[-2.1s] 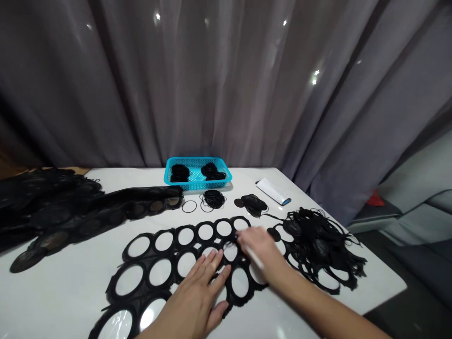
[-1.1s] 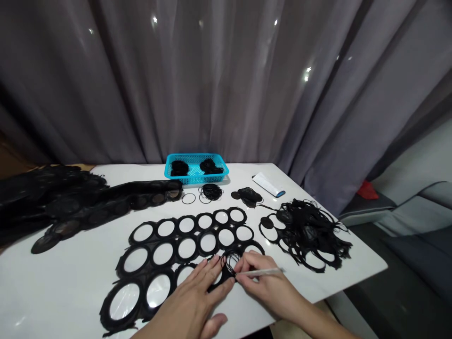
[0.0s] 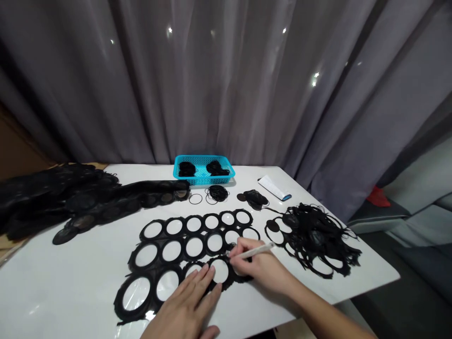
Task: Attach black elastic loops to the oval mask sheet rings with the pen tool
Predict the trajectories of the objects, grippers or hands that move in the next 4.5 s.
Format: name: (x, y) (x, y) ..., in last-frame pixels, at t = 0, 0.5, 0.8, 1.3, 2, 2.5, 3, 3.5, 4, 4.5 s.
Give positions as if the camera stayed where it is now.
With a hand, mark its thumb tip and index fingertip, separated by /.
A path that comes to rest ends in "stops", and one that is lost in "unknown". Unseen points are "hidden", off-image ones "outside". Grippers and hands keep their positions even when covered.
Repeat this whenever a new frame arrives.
white pen tool: (253, 251) (247, 275) (246, 319) (266, 224) (237, 226) (236, 245) (255, 200) (229, 216) (230, 224) (226, 248)
bunch of black elastic loops: (231, 250) (222, 269) (221, 271) (244, 223) (219, 236) (216, 241) (243, 196) (211, 219) stops
left hand: (209, 320)/(225, 285) (202, 323)/(221, 288) (201, 322)/(220, 289) (202, 321)/(222, 289) (206, 282)/(213, 253) (203, 285)/(215, 255) (205, 287)/(214, 257) (205, 260)/(211, 235) stops
right hand: (233, 259)/(239, 265) (224, 283)/(231, 287) (221, 292)/(219, 292) (250, 219)/(254, 228) (216, 233)/(227, 236) (218, 249)/(223, 254) (244, 198)/(245, 204) (213, 222)/(219, 225) (213, 229)/(218, 232) (212, 239)/(209, 236)

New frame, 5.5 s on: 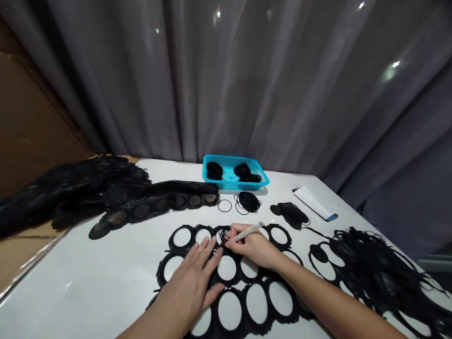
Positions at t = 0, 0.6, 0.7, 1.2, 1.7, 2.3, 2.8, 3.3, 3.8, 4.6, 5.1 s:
white pen tool: (245, 234) (249, 225) (261, 199) (252, 231) (273, 230) (254, 270) (254, 275) (272, 224) (291, 225) (301, 304) (329, 289)
bunch of black elastic loops: (225, 235) (233, 214) (254, 196) (226, 250) (241, 234) (231, 267) (231, 266) (268, 208) (261, 233) (265, 312) (288, 290)
left hand: (221, 284)/(224, 250) (222, 283)/(224, 251) (222, 283)/(224, 251) (221, 252)/(225, 236) (210, 275)/(217, 276) (212, 319)/(228, 285) (213, 319)/(226, 284) (210, 317)/(225, 288) (212, 302)/(222, 280) (262, 307)/(254, 284) (250, 252)/(256, 255)
right hand: (226, 244)/(237, 245) (245, 215)/(241, 220) (255, 198)/(254, 204) (232, 244)/(241, 244) (248, 236)/(254, 235) (230, 279)/(242, 285) (231, 280)/(241, 287) (260, 219)/(261, 228) (267, 222)/(271, 228) (276, 303)/(274, 298) (293, 270)/(292, 271)

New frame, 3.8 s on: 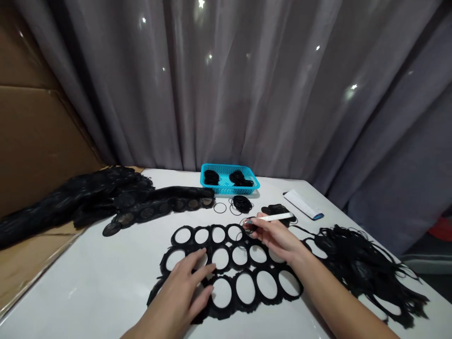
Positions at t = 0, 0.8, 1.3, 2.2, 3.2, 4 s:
white pen tool: (272, 218) (277, 279) (303, 269) (305, 265) (291, 256) (265, 295)
bunch of black elastic loops: (248, 226) (249, 286) (270, 271) (266, 255) (262, 256) (234, 279)
left hand: (207, 283)/(216, 266) (246, 280)/(241, 266) (240, 244)/(246, 247) (256, 249)/(257, 253) (217, 286)/(224, 284) outside/(220, 315)
right hand: (252, 216)/(257, 222) (256, 277)/(257, 278) (273, 254)/(275, 258) (278, 246)/(276, 250) (265, 247)/(270, 251) (234, 294)/(245, 304)

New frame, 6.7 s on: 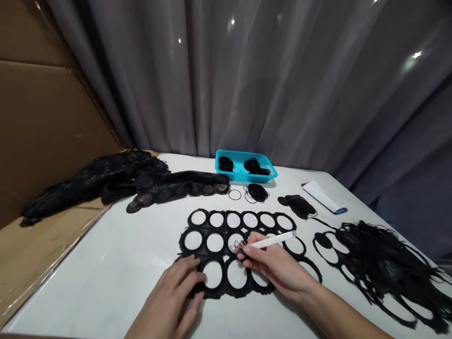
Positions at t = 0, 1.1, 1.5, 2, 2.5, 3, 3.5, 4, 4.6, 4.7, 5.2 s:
white pen tool: (270, 241) (252, 255) (246, 272) (238, 296) (235, 222) (209, 273) (211, 309) (209, 226) (211, 245) (210, 267) (234, 213)
bunch of black elastic loops: (240, 248) (229, 269) (230, 257) (219, 272) (214, 228) (186, 273) (186, 266) (192, 235) (192, 244) (191, 246) (213, 220)
left hand: (199, 294)/(205, 278) (216, 251)/(214, 243) (206, 324)/(211, 295) (201, 330)/(211, 298) outside/(206, 305) outside/(192, 313) outside/(192, 315) (194, 294)/(190, 262) (195, 289)/(193, 259) (195, 288)/(193, 259) (202, 279)/(202, 253)
right hand: (243, 246)/(251, 251) (233, 262)/(239, 259) (218, 279)/(229, 283) (213, 300)/(216, 310) (213, 225)/(225, 233) (186, 292)/(195, 294) (194, 279)/(190, 281) (194, 242)/(201, 242) (194, 257)/(199, 261) (195, 260)/(194, 264) (217, 219)/(224, 224)

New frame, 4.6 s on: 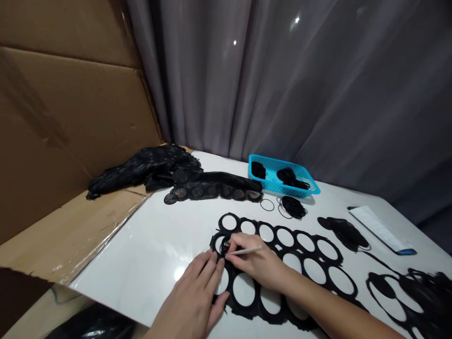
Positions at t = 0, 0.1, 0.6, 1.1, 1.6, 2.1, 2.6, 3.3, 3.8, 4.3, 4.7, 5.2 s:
white pen tool: (245, 251) (242, 273) (274, 223) (271, 253) (295, 211) (304, 227) (297, 227) (292, 223) (274, 217) (265, 228) (300, 194) (289, 225)
bunch of black elastic loops: (225, 245) (223, 246) (250, 225) (246, 250) (277, 203) (273, 236) (269, 234) (275, 226) (266, 212) (261, 215) (296, 188) (270, 225)
left hand: (227, 293)/(226, 261) (226, 292)/(226, 261) (234, 284)/(236, 257) (236, 292)/(248, 264) (234, 292)/(247, 266) (274, 232)/(268, 217) (273, 236)/(266, 215) (264, 226)/(263, 218) (239, 253)/(246, 234) (239, 254)/(247, 235) (238, 253)/(245, 235) (259, 264)/(265, 241)
right hand: (227, 259)/(232, 265) (226, 262)/(226, 266) (254, 225)/(261, 232) (252, 257)/(259, 265) (282, 206)/(283, 215) (282, 226)/(289, 234) (277, 226)/(282, 233) (293, 222)/(295, 224) (255, 223)/(260, 227) (249, 230)/(251, 237) (287, 190)/(286, 196) (269, 229)/(276, 235)

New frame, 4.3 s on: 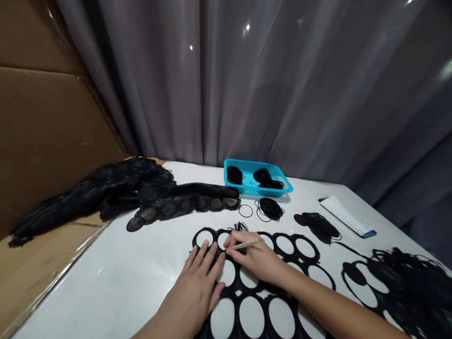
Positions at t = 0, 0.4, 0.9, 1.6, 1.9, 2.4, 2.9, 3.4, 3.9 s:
white pen tool: (244, 244) (275, 199) (267, 236) (268, 245) (262, 262) (298, 221) (314, 222) (283, 225) (256, 228)
bunch of black elastic loops: (239, 230) (270, 194) (248, 239) (248, 241) (245, 237) (269, 233) (290, 229) (278, 232) (242, 237)
left hand: (220, 279)/(227, 254) (219, 279)/(224, 255) (241, 286)/(246, 258) (237, 285)/(247, 258) (237, 283)/(246, 258) (241, 266)/(246, 247) (254, 221)/(255, 223) (259, 213)/(256, 219) (228, 234)/(227, 234)
right hand: (227, 250)/(230, 258) (263, 197)/(263, 203) (248, 245)/(255, 250) (247, 246)/(254, 255) (252, 247)/(248, 244) (272, 223)/(280, 231) (290, 219)/(291, 222) (280, 219)/(272, 218) (242, 227)/(239, 228)

